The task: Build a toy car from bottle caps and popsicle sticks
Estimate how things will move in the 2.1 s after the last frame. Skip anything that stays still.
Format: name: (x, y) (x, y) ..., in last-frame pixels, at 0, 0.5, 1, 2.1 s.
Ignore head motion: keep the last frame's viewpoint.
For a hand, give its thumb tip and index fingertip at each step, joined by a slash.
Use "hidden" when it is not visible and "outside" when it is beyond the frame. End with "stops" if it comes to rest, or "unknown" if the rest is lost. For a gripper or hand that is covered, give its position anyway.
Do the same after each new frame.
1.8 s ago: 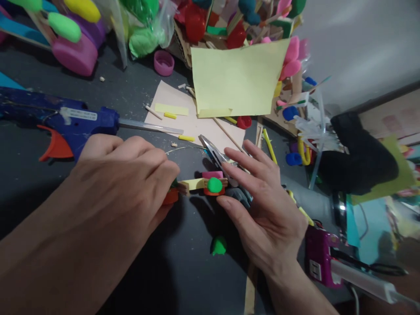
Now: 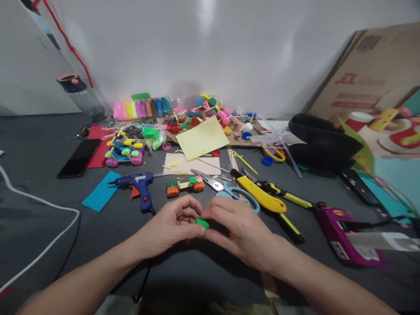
small lump of green clay: (202, 224) (202, 215) (202, 214) (203, 218)
left hand: (209, 227)/(201, 216) (208, 224)/(203, 213) (206, 223)/(203, 209) (205, 216)/(200, 217)
right hand: (199, 231)/(204, 227) (203, 219)/(203, 217) (205, 216)/(202, 213) (203, 220)/(199, 218)

